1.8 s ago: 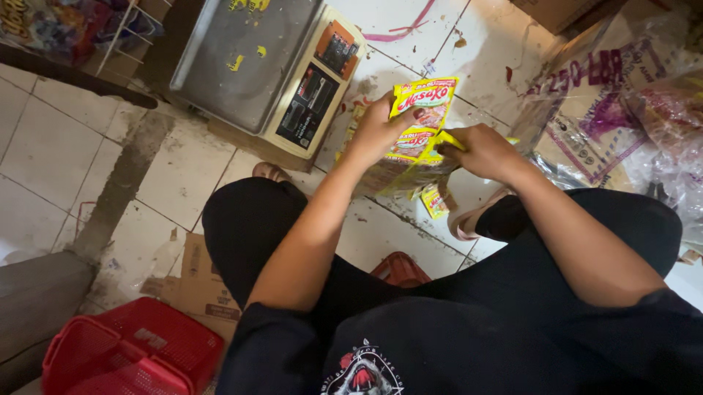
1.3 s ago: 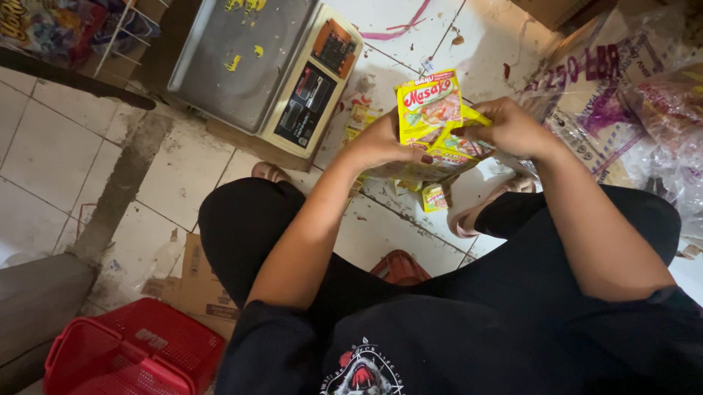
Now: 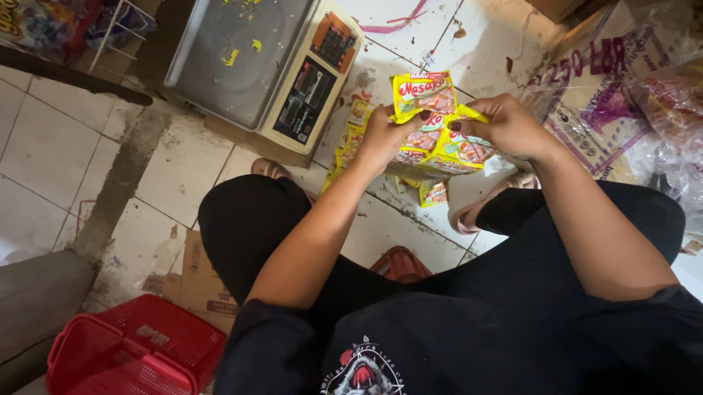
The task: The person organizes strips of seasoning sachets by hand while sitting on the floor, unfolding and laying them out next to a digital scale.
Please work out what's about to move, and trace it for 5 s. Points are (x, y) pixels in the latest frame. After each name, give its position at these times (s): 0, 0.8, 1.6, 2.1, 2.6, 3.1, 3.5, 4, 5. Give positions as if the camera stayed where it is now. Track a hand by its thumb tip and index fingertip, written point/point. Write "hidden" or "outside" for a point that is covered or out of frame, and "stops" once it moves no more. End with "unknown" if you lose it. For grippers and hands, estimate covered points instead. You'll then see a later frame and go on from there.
yellow Masako sachet strip: (433, 132) (431, 131) (442, 145) (440, 150) (420, 157) (421, 162) (419, 169) (427, 153) (436, 149)
left hand: (425, 120)/(425, 111) (415, 107)/(416, 100) (409, 149)/(413, 125) (414, 147)/(417, 141) (412, 149)/(405, 143) (414, 153)/(408, 151) (418, 147)/(413, 143) (410, 140)/(406, 135) (410, 148)/(408, 148)
right hand: (458, 129)/(451, 124) (464, 120)/(458, 118) (472, 105)/(467, 103) (460, 114)/(460, 105) (432, 156)/(426, 147) (437, 153)/(433, 149) (438, 146)/(430, 143) (447, 132)/(444, 132) (451, 120)/(454, 88)

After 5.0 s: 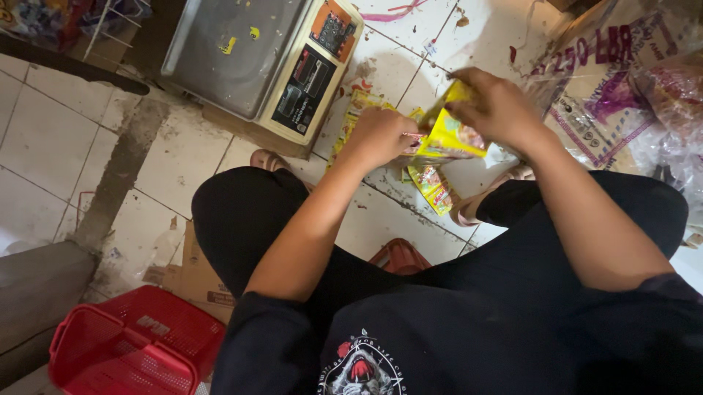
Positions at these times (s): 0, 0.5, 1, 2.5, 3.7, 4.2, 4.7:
yellow Masako sachet strip: (439, 140) (426, 147) (429, 155) (416, 155) (429, 145) (433, 106) (434, 95)
left hand: (412, 139)/(410, 139) (409, 152)/(411, 140) (414, 143)/(411, 143) (422, 129)/(408, 91) (411, 143)/(407, 139) (409, 104)/(405, 90) (402, 76)/(405, 71)
right hand: (455, 110)/(460, 77) (440, 141)/(436, 135) (434, 147)/(438, 143) (439, 138)/(432, 130) (450, 144)/(443, 135) (474, 79)/(479, 66) (475, 68)/(473, 66)

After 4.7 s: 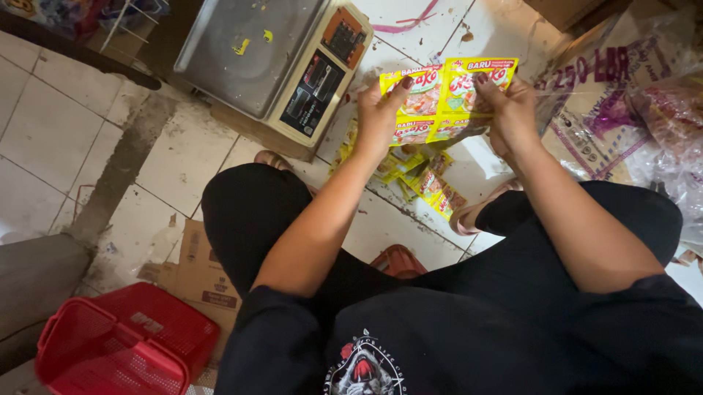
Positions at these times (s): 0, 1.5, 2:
yellow Masako sachet strip: (439, 103) (399, 139) (352, 174)
yellow Masako sachet strip: hidden (489, 80) (409, 155)
left hand: (410, 84)/(413, 80) (397, 120)/(386, 122) (343, 190)/(346, 199)
right hand: (479, 79)/(478, 77) (530, 57)/(515, 52) (417, 160)/(417, 153)

